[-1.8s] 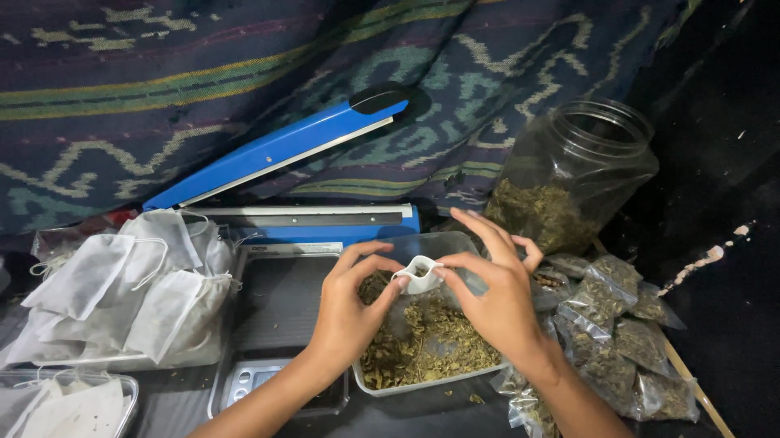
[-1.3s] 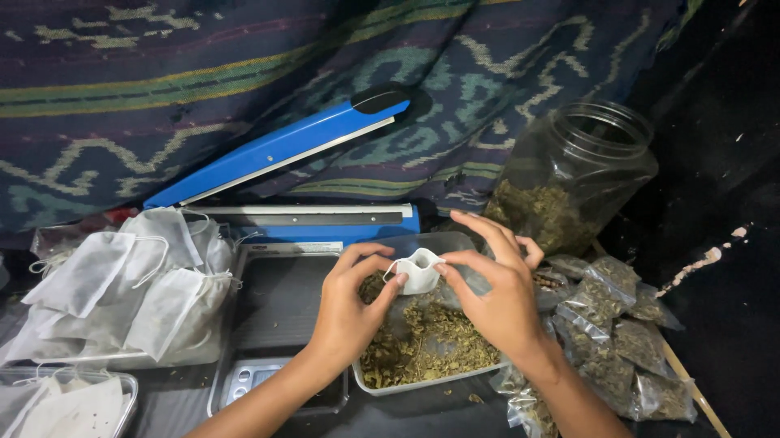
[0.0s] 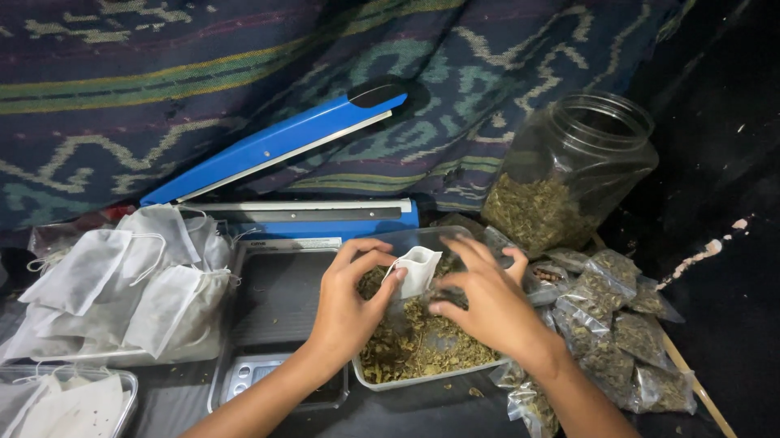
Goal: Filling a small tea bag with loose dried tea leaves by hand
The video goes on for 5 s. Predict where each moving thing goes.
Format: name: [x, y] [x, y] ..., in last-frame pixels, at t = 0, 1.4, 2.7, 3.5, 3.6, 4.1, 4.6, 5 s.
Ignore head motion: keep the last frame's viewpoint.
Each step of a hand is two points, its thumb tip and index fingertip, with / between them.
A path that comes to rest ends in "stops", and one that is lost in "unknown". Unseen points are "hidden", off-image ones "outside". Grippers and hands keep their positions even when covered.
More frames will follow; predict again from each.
small white drawstring tea bag: [417, 271] [422, 280] [423, 290] [416, 271] [417, 271] [419, 280] stops
left hand: [401, 268]/[398, 266] [407, 277]/[406, 274] [411, 282]/[411, 279] [402, 272]/[402, 267] [400, 271]/[400, 265] [404, 273]/[405, 270] stops
right hand: [432, 310]/[436, 295] [437, 263]/[443, 259] [427, 275]/[427, 266] [425, 274]/[427, 249] [428, 275]/[427, 256] [429, 283]/[429, 272] [436, 269]/[436, 269] [434, 269]/[436, 271]

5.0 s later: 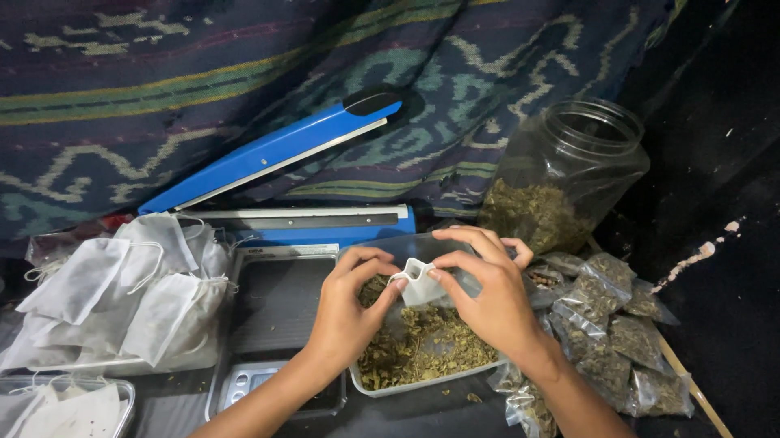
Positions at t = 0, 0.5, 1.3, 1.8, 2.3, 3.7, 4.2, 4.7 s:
small white drawstring tea bag: [419, 282] [415, 284] [414, 284] [414, 281] [411, 281] [413, 296] stops
pinch of dried tea leaves: hidden hidden hidden hidden [440, 258] [424, 270] [420, 269] [418, 277]
right hand: [430, 274]/[432, 275] [436, 341]/[463, 310] [470, 349]/[484, 340] [445, 320]/[451, 312] [432, 270]/[441, 267] [424, 278]/[418, 270] [424, 278]/[424, 276] [425, 277]/[428, 275]

